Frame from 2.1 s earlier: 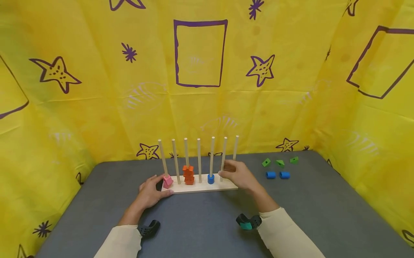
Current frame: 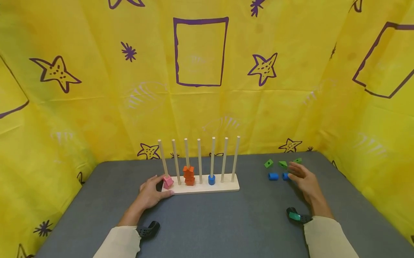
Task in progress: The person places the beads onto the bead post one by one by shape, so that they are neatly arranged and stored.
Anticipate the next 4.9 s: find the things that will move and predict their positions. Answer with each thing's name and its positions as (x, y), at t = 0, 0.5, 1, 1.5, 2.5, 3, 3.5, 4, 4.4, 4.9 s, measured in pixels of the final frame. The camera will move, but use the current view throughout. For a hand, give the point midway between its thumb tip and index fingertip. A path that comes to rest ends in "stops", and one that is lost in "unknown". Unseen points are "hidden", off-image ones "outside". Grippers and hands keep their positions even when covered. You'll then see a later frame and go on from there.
blue cylinder bead: (286, 176) (287, 174) (291, 168) (293, 161) (273, 130) (242, 124) (219, 130) (214, 133) (213, 138) (213, 145)
right hand: (289, 168) (287, 173) (291, 169) (290, 156) (271, 128) (239, 122) (216, 128) (210, 132) (208, 136) (211, 140)

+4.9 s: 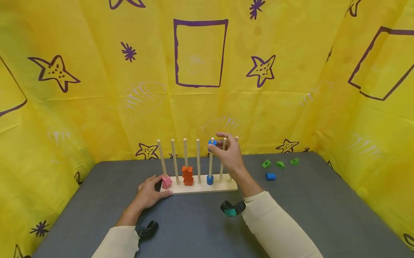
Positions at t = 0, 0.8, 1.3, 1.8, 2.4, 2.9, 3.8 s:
blue cylinder bead: (212, 145) (211, 160) (211, 169) (211, 175) stops
right hand: (210, 140) (207, 160) (207, 167) (208, 171) (221, 166) (255, 153) (273, 163)

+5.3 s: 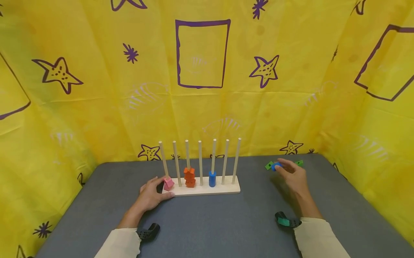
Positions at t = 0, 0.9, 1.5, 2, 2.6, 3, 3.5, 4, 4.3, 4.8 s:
blue cylinder bead: (276, 166) (260, 137) (232, 130) (219, 133) (215, 140) (215, 144) (214, 152) (213, 161) (213, 167) (213, 171)
right hand: (275, 164) (258, 134) (229, 126) (214, 130) (210, 136) (212, 140) (211, 151) (209, 160) (210, 163) (210, 167)

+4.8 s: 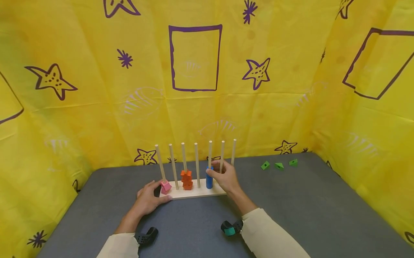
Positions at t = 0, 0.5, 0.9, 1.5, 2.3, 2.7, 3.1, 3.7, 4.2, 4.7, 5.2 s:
green triangular bead: (265, 166) (265, 166) (265, 166) (265, 166) (265, 166) (262, 169) (264, 172) (262, 166) (262, 156) (261, 141) (247, 134)
right hand: (206, 168) (216, 161) (239, 149) (268, 148) (265, 162) (263, 166) (265, 168) (262, 163) (262, 154) (259, 141) (247, 133)

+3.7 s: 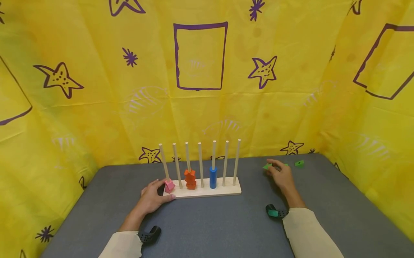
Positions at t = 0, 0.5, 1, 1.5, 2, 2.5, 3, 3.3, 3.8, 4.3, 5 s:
green triangular bead: (267, 167) (268, 157) (266, 142) (252, 134) (239, 137) (237, 146) (234, 160) (235, 165) (233, 173) (233, 180) (234, 184)
right hand: (267, 164) (268, 154) (264, 142) (252, 133) (238, 136) (235, 144) (233, 158) (232, 164) (231, 172) (231, 180) (240, 170)

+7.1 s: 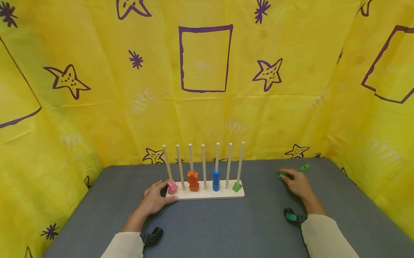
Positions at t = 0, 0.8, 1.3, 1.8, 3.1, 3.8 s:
green triangular bead: (282, 176) (283, 168) (283, 158) (272, 146) (241, 143) (238, 159)
right hand: (280, 175) (283, 165) (283, 155) (272, 144) (239, 140) (236, 159)

